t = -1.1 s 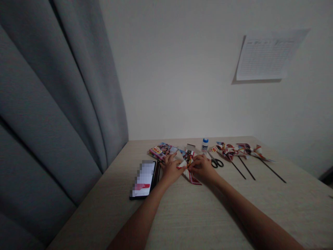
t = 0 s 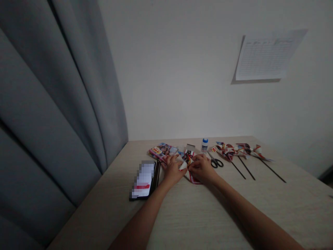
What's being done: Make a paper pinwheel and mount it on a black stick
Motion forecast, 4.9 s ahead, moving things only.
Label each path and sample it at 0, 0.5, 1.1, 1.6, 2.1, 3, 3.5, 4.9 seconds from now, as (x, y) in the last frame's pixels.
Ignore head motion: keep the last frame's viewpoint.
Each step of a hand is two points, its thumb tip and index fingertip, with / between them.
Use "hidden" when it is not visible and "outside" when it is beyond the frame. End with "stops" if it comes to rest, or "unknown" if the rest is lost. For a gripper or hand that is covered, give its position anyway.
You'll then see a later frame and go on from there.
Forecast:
right hand: (190, 169)/(189, 170) (190, 168)/(188, 169) (192, 169)/(192, 160) (191, 170)/(190, 159) (191, 169)/(190, 160) (189, 169)/(189, 161) (189, 167)/(190, 161) (191, 166)/(190, 157)

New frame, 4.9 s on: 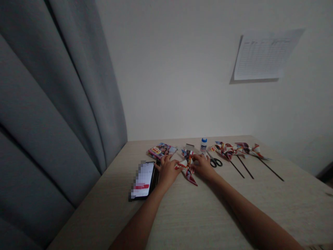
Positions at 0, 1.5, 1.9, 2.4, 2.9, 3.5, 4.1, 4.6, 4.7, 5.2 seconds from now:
thin black stick: hidden (164, 190) (168, 184) (166, 183) (165, 177) (167, 167) (167, 166) (171, 164) (173, 165) (175, 164)
left hand: (182, 167)/(179, 164) (167, 183)/(163, 157) (169, 175)/(165, 158) (169, 173)/(167, 172) (167, 172)/(168, 168) (169, 165)/(170, 166) (170, 164)/(172, 163) (176, 162)/(178, 160) (177, 163)/(179, 162) (178, 164)/(179, 163)
right hand: (190, 165)/(189, 157) (197, 162)/(194, 162) (195, 161)/(194, 162) (190, 166)/(191, 158) (189, 166)/(188, 157) (191, 170)/(190, 164) (193, 166)/(192, 164) (195, 164)/(191, 163) stops

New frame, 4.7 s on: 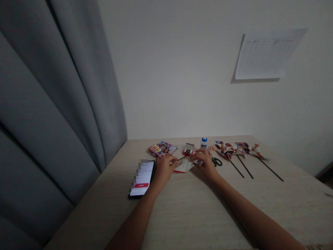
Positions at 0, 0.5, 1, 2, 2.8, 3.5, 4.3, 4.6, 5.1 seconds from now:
colorful printed paper pinwheel: (190, 163) (191, 162) (191, 162) (192, 162) (193, 162) (193, 167) (192, 174) stops
thin black stick: (172, 164) (174, 163) (176, 164) (176, 163) (177, 164) (177, 166) (176, 170) stops
left hand: (177, 162)/(179, 161) (177, 163)/(179, 162) (179, 163)/(180, 163) (178, 163)/(180, 162) (177, 164)/(178, 164) (177, 166)/(178, 166) (179, 171)/(180, 172) stops
right hand: (196, 163)/(191, 161) (196, 162)/(191, 160) (196, 161)/(191, 160) (194, 161)/(190, 157) (195, 163)/(192, 161) (194, 167)/(197, 166) (195, 172)/(197, 171) stops

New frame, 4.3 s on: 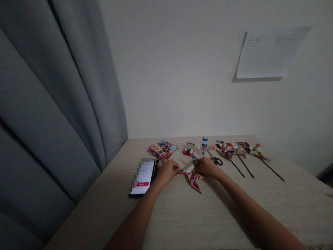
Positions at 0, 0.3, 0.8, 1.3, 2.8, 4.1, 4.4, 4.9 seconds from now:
colorful printed paper pinwheel: (193, 173) (192, 173) (192, 173) (193, 172) hidden (194, 166) (193, 162) (194, 152)
thin black stick: (176, 169) (176, 169) (176, 169) (176, 169) (176, 169) (177, 169) (177, 169) (179, 162)
left hand: (179, 170)/(180, 171) (180, 171)/(181, 171) (180, 171)/(181, 171) (181, 171)/(181, 170) (180, 170)/(181, 169) (177, 171)/(177, 170) (177, 170)/(177, 170) (176, 164)/(177, 164)

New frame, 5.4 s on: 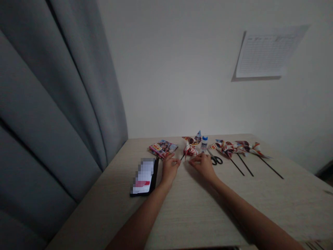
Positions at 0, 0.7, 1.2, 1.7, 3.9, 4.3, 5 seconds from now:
colorful printed paper pinwheel: (192, 145) (187, 145) (184, 143) (177, 141) (211, 135) (212, 142) (211, 144)
thin black stick: (181, 161) (186, 165) (188, 165) (184, 161) (219, 150) (224, 158) (223, 160)
left hand: (179, 161)/(180, 162) (184, 167)/(185, 166) (186, 168)/(186, 167) (184, 165)/(184, 165) (204, 185)/(205, 175) (204, 186)/(206, 175) (192, 178)/(194, 170)

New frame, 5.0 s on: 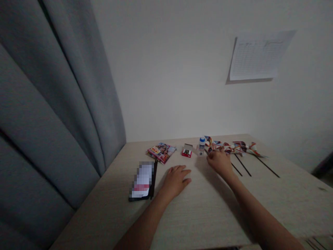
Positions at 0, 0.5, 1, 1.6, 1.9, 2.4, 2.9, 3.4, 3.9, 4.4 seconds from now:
left hand: (191, 180)/(192, 172) (182, 178)/(184, 169) (166, 174)/(169, 161) (146, 182)/(148, 171) (144, 183)/(147, 172) (144, 187)/(149, 174) stops
right hand: (209, 157)/(209, 159) (186, 173)/(181, 165) (186, 173)/(182, 165) (185, 174)/(182, 166) (176, 184)/(171, 175) (173, 188)/(168, 178) (174, 187)/(168, 178) unknown

